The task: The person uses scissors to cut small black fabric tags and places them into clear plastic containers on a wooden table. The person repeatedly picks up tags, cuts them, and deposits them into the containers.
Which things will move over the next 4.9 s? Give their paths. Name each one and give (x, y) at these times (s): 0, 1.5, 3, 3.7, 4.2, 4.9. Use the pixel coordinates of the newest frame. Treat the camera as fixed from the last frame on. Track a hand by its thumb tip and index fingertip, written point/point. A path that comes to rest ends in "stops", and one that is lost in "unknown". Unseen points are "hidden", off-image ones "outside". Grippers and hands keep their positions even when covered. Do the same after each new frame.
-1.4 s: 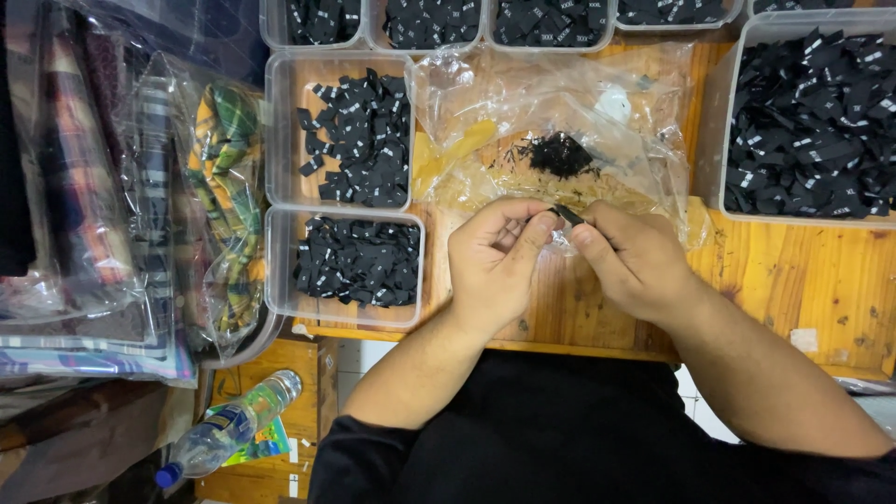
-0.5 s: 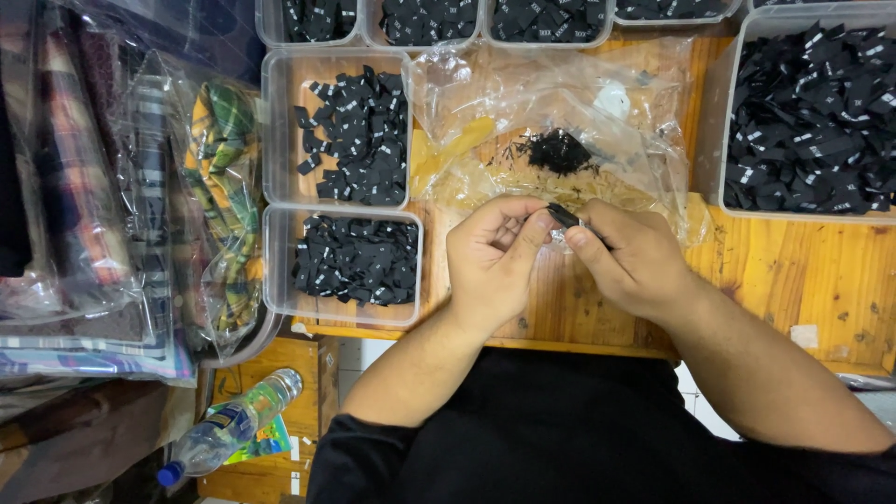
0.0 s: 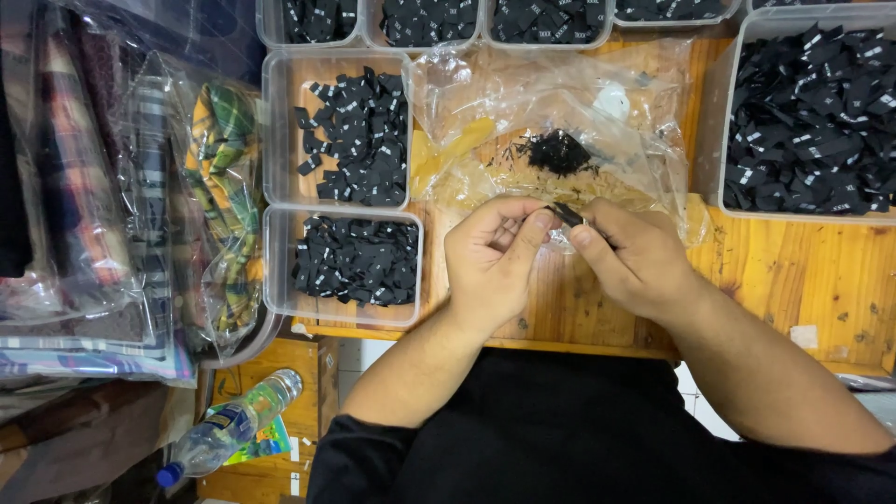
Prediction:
black thread snips: (580, 221) (579, 223) (587, 217) (581, 213) (606, 229) (618, 224)
small black fabric tag: (550, 210) (552, 211) (544, 199) (539, 204) (559, 221) (572, 222)
left hand: (544, 213)/(544, 203) (545, 212)/(546, 204) (537, 205)/(536, 174) (532, 209)/(523, 202) (558, 225)/(542, 217) (572, 227)/(568, 208)
right hand: (582, 222)/(582, 242) (580, 227)/(582, 246) (591, 219)/(581, 236) (585, 220)/(577, 237) (574, 236)/(579, 224) (585, 223)/(582, 220)

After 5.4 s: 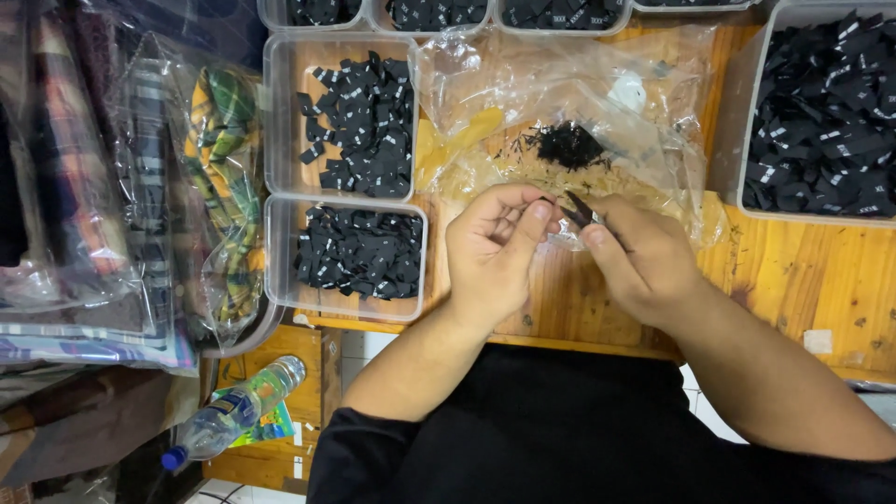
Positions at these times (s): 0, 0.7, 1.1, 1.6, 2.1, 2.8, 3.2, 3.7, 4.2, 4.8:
black thread snips: (587, 217) (584, 227) (585, 224) (588, 225) (587, 225) (588, 228) (588, 227) (588, 226) (583, 217) (631, 234)
left hand: (542, 205)/(544, 195) (548, 214)/(549, 198) (549, 213)/(550, 198) (550, 215)/(553, 203) (552, 219)/(555, 209) (556, 219)/(556, 209) (557, 219)/(558, 211) (559, 217)/(561, 212) (556, 211)/(562, 205) (545, 201)/(557, 185)
right hand: (594, 217)/(575, 221) (583, 235)/(583, 235) (586, 233)/(585, 237) (584, 231)/(583, 233) (587, 231)/(586, 233) (586, 233)/(587, 233) (587, 237)/(588, 236) (587, 236)/(587, 236) (583, 227)/(583, 229) (608, 242)/(606, 237)

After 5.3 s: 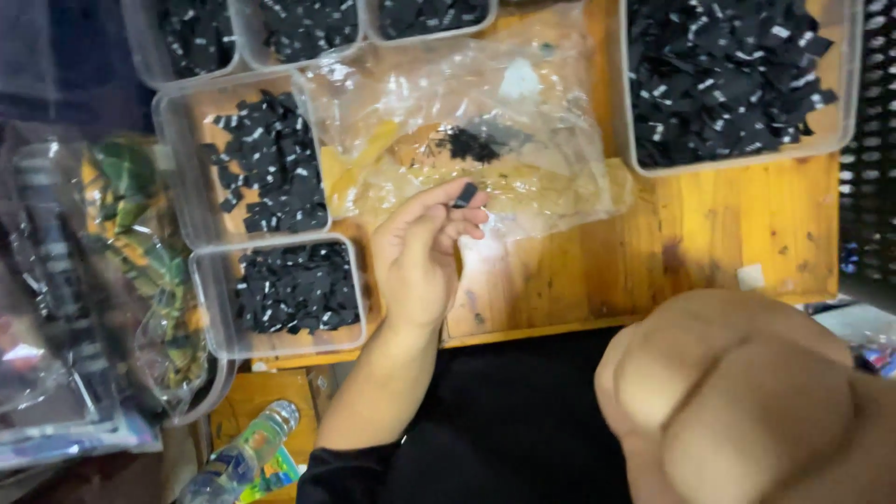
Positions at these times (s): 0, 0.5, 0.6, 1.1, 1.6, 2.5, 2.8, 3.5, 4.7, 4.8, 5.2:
black thread snips: hidden hidden hidden (672, 205) (528, 201) outside (690, 95) (685, 131) (503, 273) (503, 272) (526, 236)
small black fabric tag: (465, 195) (470, 190) (469, 193) (470, 193) (469, 220) hidden hidden hidden hidden hidden hidden
left hand: (443, 209)/(459, 184) (445, 204)/(467, 179) (443, 206)/(467, 181) (451, 205)/(467, 180) (463, 227)/(465, 206) (493, 238)/(502, 225) (492, 231)/(503, 218) (523, 227)/(531, 219) (479, 225)/(481, 208) (479, 221)/(480, 206) (469, 214)/(481, 212)
right hand: (822, 389)/(832, 412) (849, 345)/(887, 433) (860, 341)/(867, 407) (570, 210)/(597, 204) (487, 217)/(486, 203) (469, 6)/outside (641, 76)/(633, 48) (684, 139)/(683, 135) (492, 222)/(485, 214) (493, 223)/(483, 215) (497, 226)/(484, 203)

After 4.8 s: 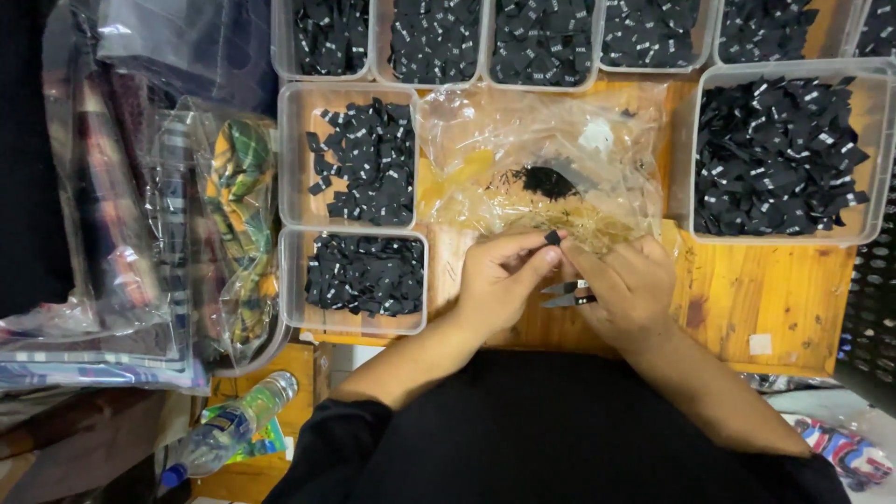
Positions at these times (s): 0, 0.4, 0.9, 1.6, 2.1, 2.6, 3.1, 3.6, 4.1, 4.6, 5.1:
black thread snips: (571, 294) (594, 268) (608, 252) (604, 247) (602, 250) (562, 247) stops
left hand: (557, 248)/(560, 236) (545, 240)/(556, 239) (556, 244)/(557, 238) (557, 244)/(559, 226) (543, 238)/(547, 226) (536, 237)/(539, 225) (536, 241)/(538, 228) (534, 244)/(535, 234) (540, 245)/(543, 237) stops
right hand: (570, 252)/(564, 244) (569, 254)/(564, 234) (576, 242)/(571, 236) (572, 243)/(571, 235) (577, 238)/(569, 229) (570, 261)/(548, 277) (560, 260)/(554, 272) stops

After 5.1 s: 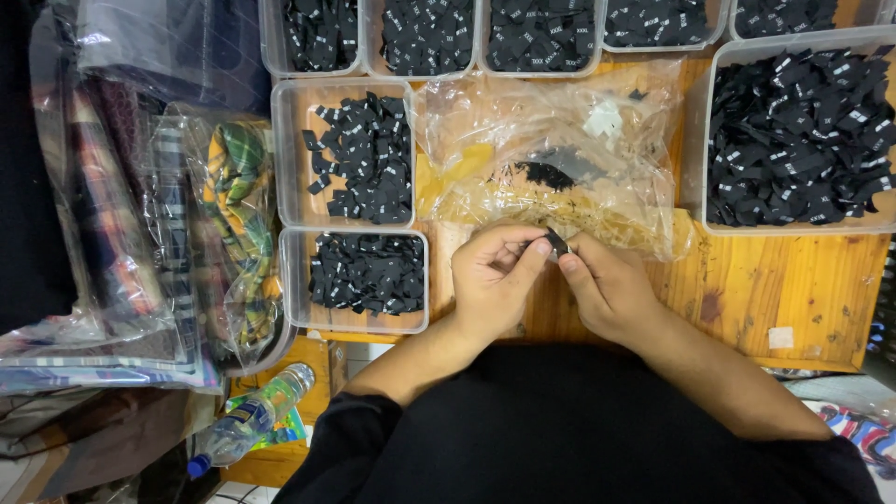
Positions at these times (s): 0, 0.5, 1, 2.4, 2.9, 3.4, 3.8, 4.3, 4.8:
black thread snips: (560, 246) (561, 246) (560, 246) (576, 233) (604, 251) (607, 242) (604, 242) (604, 252) (604, 251)
left hand: (542, 242)/(543, 230) (544, 242)/(546, 233) (543, 242)/(545, 233) (542, 236)/(547, 218) (561, 244)/(562, 222) (565, 252)/(572, 230) (554, 244)/(559, 219) (549, 244)/(534, 206) (551, 250)/(543, 209)
right hand: (568, 250)/(562, 269) (565, 250)/(557, 269) (565, 250)/(558, 270) (588, 242)/(566, 264) (571, 244)/(574, 217) (578, 240)/(577, 236) (574, 246)/(575, 241) (572, 250)/(573, 234) (573, 251)/(570, 242)

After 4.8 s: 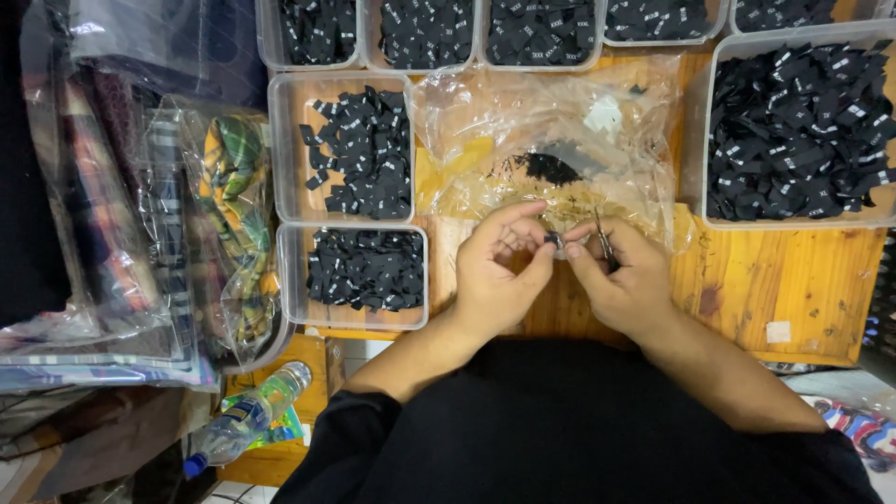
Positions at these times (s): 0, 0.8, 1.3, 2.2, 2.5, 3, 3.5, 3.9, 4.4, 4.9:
black thread snips: (605, 244) (611, 238) (571, 242) (563, 247) (562, 247) (561, 246) (561, 244) (564, 242) (607, 258) (603, 269)
small black fabric tag: (553, 239) (562, 237) (545, 233) (543, 235) (543, 236) (546, 236) (545, 234) (547, 234) (541, 246) (374, 218)
left hand: (552, 243)/(544, 201) (560, 238)/(564, 228) (541, 233)/(546, 225) (536, 239)/(540, 229) (541, 239)/(545, 229) (540, 239)/(544, 231) (539, 238)/(545, 229) (539, 237)/(546, 224) (532, 261)/(543, 234) (369, 237)/(373, 209)
right hand: (573, 244)/(570, 235) (576, 235)/(573, 231) (576, 252)/(556, 257) (563, 255)/(561, 261) (561, 255)/(557, 261) (564, 252)/(560, 264) (564, 252)/(560, 263) (567, 248)/(557, 259) (609, 237)/(576, 254) (632, 291)/(581, 267)

